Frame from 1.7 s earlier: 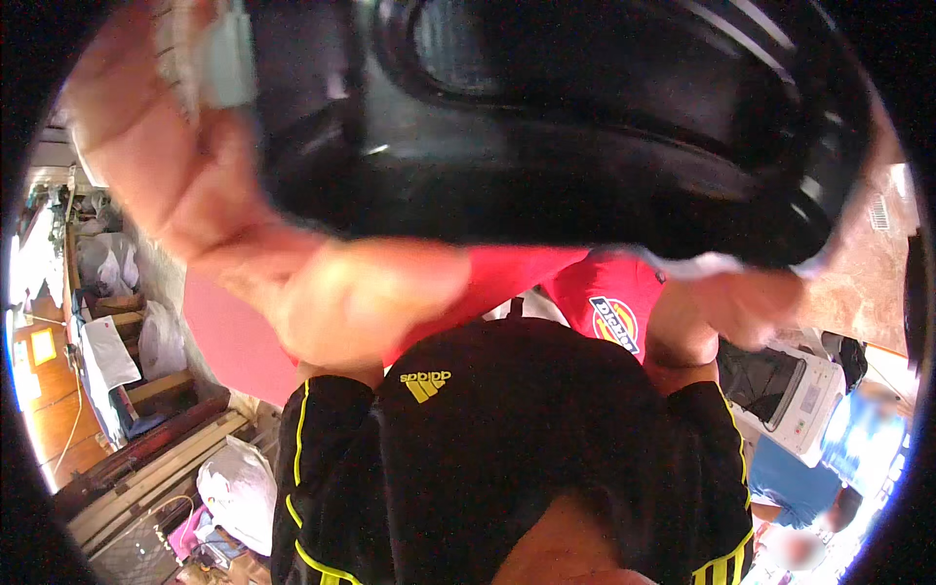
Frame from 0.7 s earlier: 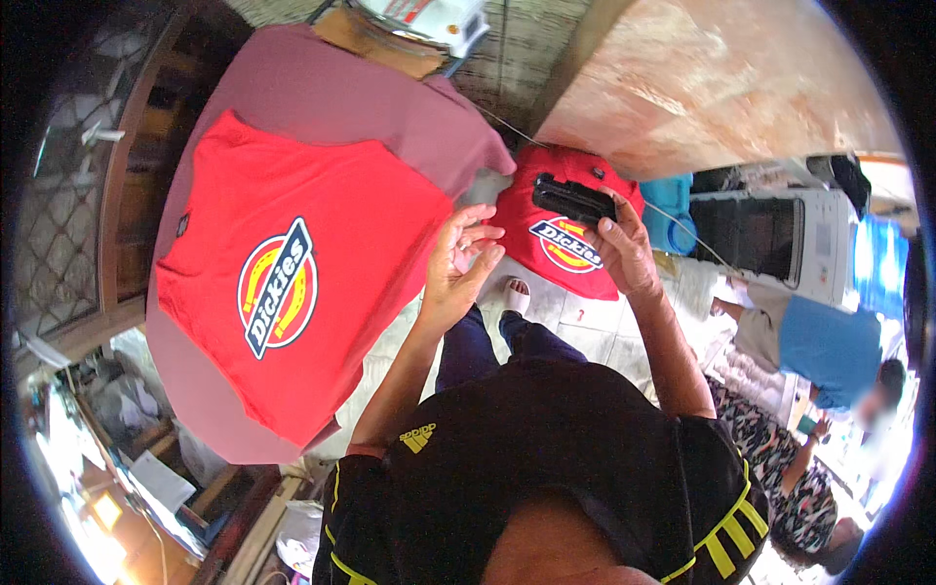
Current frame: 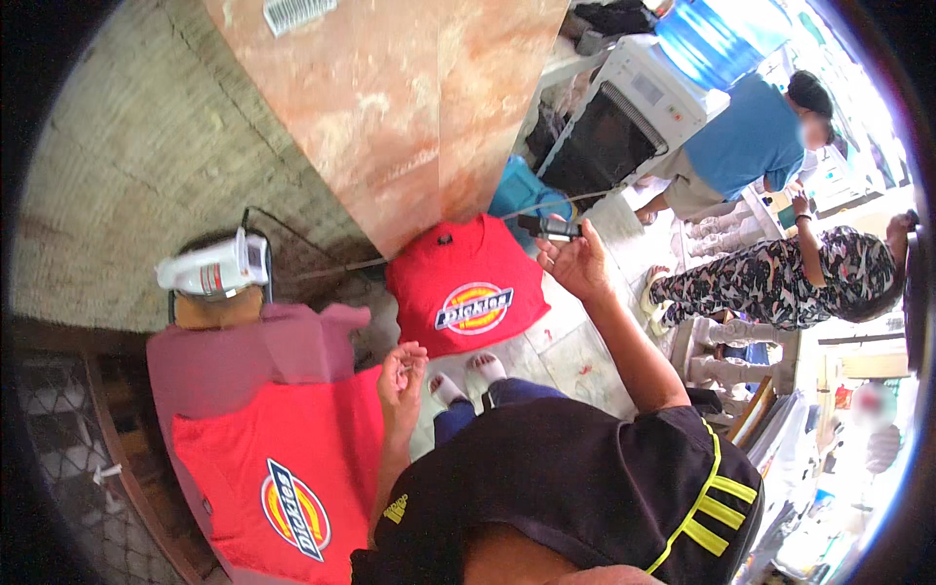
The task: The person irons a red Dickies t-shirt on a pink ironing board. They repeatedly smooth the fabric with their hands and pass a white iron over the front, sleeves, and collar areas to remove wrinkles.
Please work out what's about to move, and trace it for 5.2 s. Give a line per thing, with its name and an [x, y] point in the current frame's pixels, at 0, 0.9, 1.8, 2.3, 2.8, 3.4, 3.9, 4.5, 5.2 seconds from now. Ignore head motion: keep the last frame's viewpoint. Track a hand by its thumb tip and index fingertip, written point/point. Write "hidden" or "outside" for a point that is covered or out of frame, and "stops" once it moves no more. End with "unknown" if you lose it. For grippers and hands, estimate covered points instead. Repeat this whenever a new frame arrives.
black plastic case: [557, 231] [456, 379] [408, 396] [401, 385] [395, 398] [383, 401] hidden hidden hidden
left hand: [420, 358]/[416, 345] [469, 386]/[449, 372] [389, 392]/[376, 375] [386, 397]/[371, 390] [375, 398]/[369, 398] [375, 404]/[372, 399] [382, 386]/[374, 388] [484, 410]/[483, 400] [281, 532]/[268, 540]
right hand: [584, 219]/[552, 215] [446, 364]/[440, 368] [423, 389]/[422, 376] [414, 389]/[412, 374] [402, 401]/[398, 386] [383, 410]/[379, 392] [416, 407]/[413, 400] [447, 375]/[445, 380] [270, 356]/[253, 354]

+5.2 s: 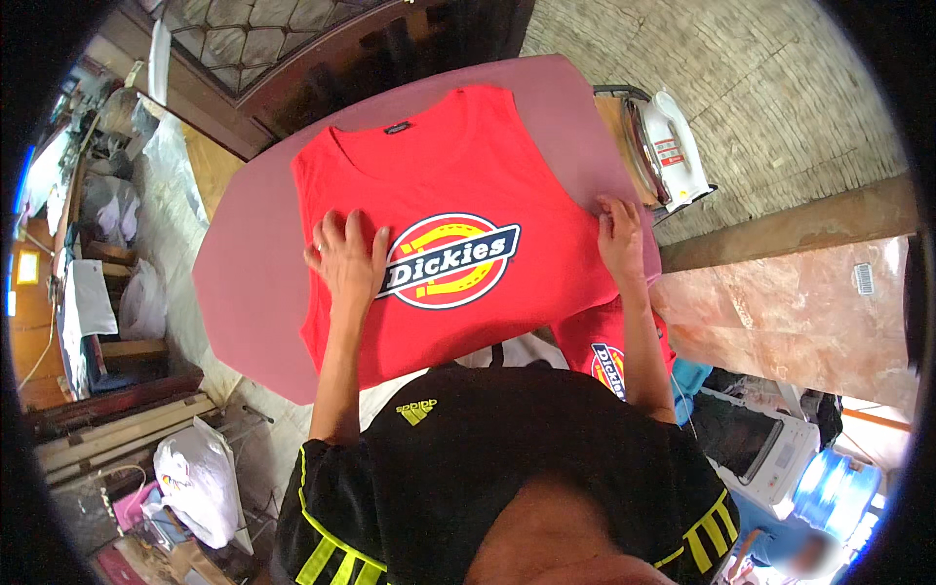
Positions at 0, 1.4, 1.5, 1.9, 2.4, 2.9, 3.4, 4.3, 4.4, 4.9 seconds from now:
red Dickies tank top: [446, 241] [441, 259] [444, 256] [448, 259] [438, 263] [440, 251] [439, 244] [447, 249] stops
left hand: [379, 232]/[357, 213] [316, 145]/[312, 125] [320, 144]/[310, 130] [313, 154]/[303, 149] [292, 228]/[282, 225] [300, 331]/[293, 341] [378, 336]/[338, 315] [361, 319]/[336, 297] [457, 297]/[430, 260] [549, 347]/[554, 308]
right hand: [602, 215]/[603, 197] [482, 99]/[475, 88] [486, 93]/[480, 81] [325, 145]/[325, 127] [311, 166]/[304, 161] [305, 166]/[299, 157] [306, 157]/[301, 144] [607, 254]/[605, 281] [596, 265]/[596, 297] [595, 309]/[555, 314]

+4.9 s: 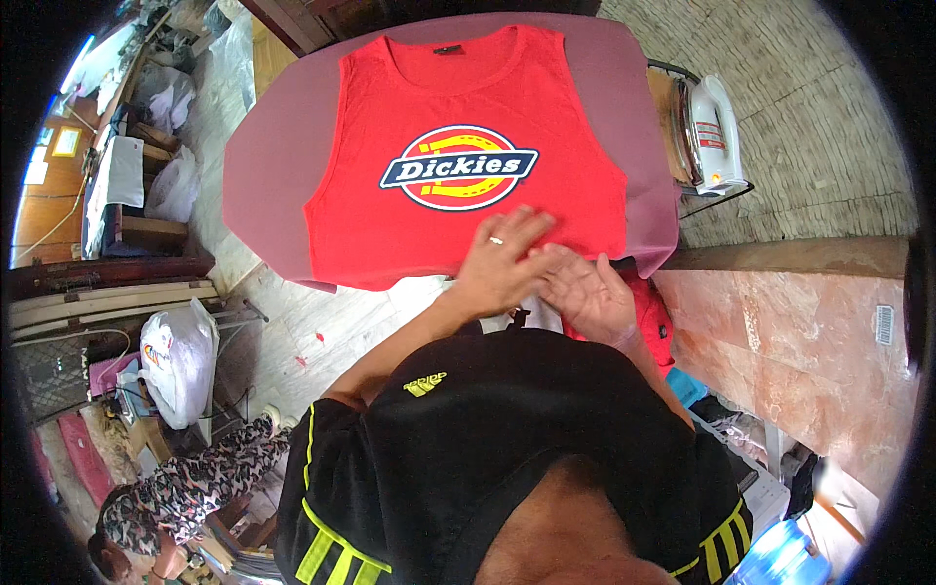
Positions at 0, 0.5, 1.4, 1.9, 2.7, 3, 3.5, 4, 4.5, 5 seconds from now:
red Dickies tank top: [458, 154] [463, 154] [490, 150] [468, 160] [463, 158] [465, 159] [468, 162] stops
white clothes iron: [709, 135] [709, 135] [712, 152] [597, 163] [566, 71] [561, 64] [560, 61] [586, 139] [623, 239] [615, 232]
left hand: [541, 284]/[555, 243] [392, 92]/[369, 71] [567, 71]/[576, 50] [566, 39]/[552, 35] [528, 27]/[527, 20] [513, 26]/[513, 20] [506, 18]/[506, 19] [554, 38]/[536, 29] stops
right hand: [595, 253]/[553, 245] [606, 189]/[609, 158] [721, 127]/[727, 149] [603, 154]/[625, 163] [564, 36]/[586, 46] [562, 29]/[578, 43] [553, 18]/[573, 37] [584, 121]/[606, 112] [633, 250]/[652, 239] [622, 243]/[644, 238]

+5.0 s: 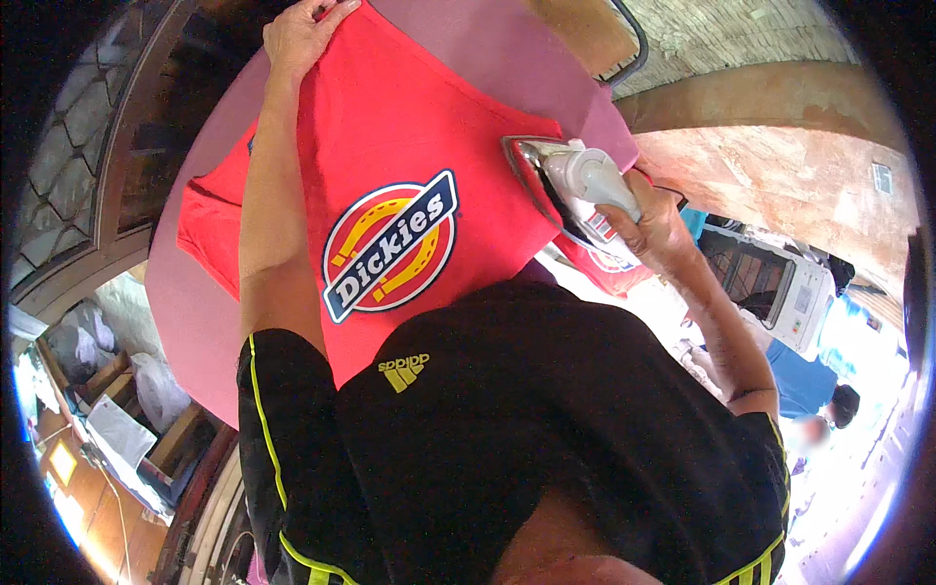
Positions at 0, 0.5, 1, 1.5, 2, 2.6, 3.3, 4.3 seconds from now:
red Dickies tank top: [389, 219] [390, 218] [384, 217] [389, 214] [389, 211] [388, 219] [389, 218] [388, 195]
white clothes iron: [582, 197] [581, 184] [449, 78] [401, 34] [443, 60] [369, 40] [291, 192] [224, 191]
left hand: [356, 3]/[330, 10] outside/[329, 8] [358, 4]/[343, 8] [306, 34]/[296, 35] [311, 32]/[300, 35] [202, 188]/[192, 180] [188, 177]/[192, 189] [188, 209]/[186, 205]
right hand: [599, 209]/[615, 186] [598, 196]/[614, 177] [435, 58]/[455, 29] [352, 2]/outside [413, 41]/[421, 15] [328, 29]/[336, 13] [282, 194]/[276, 154] [161, 206]/[186, 166]

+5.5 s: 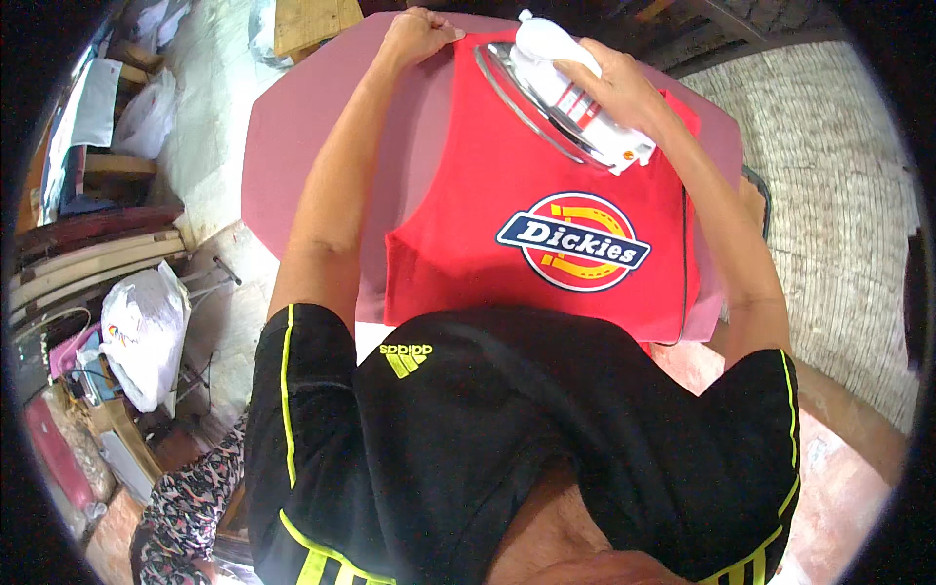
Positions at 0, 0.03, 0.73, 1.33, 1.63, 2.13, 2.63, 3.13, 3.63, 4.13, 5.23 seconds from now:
red Dickies tank top: [563, 216] [561, 214] [551, 228] [538, 257] [525, 285] [540, 263] [556, 256] [557, 243] stops
white clothes iron: [567, 95] [565, 97] [494, 72] [477, 159] [436, 205] [381, 285] [411, 247] [600, 344] [482, 309] [474, 315] [431, 302]
left hand: [457, 33]/[443, 37] [453, 32]/[442, 38] [396, 219]/[380, 232] [380, 231]/[375, 244] [376, 280]/[367, 285] [403, 304]/[396, 295] [399, 312]/[382, 312] [407, 227]/[386, 217] [403, 229]/[388, 227] [397, 222]/[383, 224] [394, 235]/[390, 227]
right hand: [550, 56]/[561, 56] [548, 65]/[558, 59] [473, 46]/[490, 39] [504, 141]/[490, 115] [451, 191]/[437, 164] [385, 287]/[369, 253] [418, 255]/[426, 211] [612, 352]/[629, 337] [482, 329]/[508, 295] [473, 328]/[493, 283] [435, 295]/[456, 295]

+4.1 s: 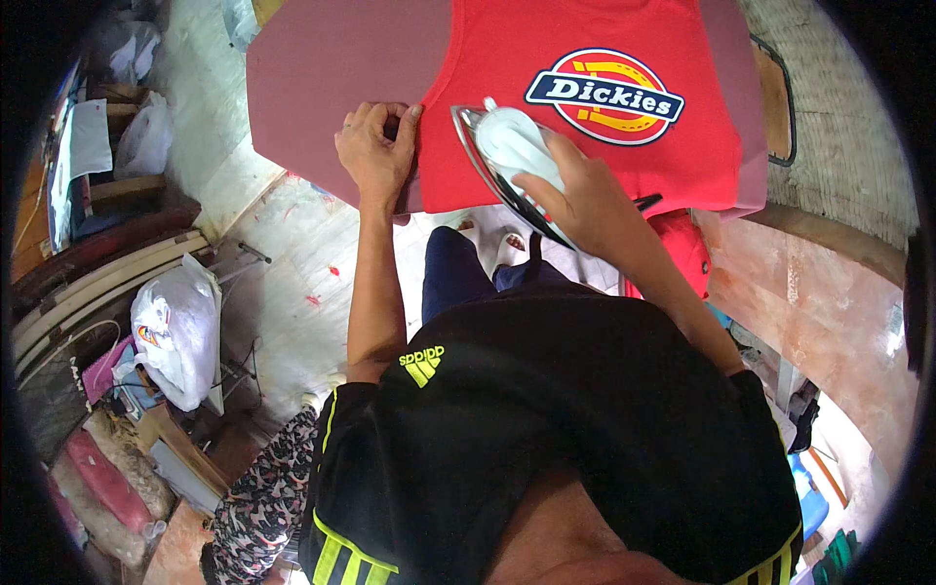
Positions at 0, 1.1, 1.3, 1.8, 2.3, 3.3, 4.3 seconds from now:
red Dickies tank top: [592, 83] [594, 77] [588, 69] [615, 89] [611, 87] [611, 85] [604, 80]
white clothes iron: [519, 168] [468, 164] [439, 144] [467, 77] outside [491, 10] outside
left hand: [419, 108]/[405, 115] [417, 120]/[412, 114] [405, 78]/[403, 68] outside outside outside outside
right hand: [521, 180]/[534, 133] [472, 149]/[496, 155] [458, 122]/[469, 142] [491, 54]/[495, 78] outside [499, 7]/outside outside

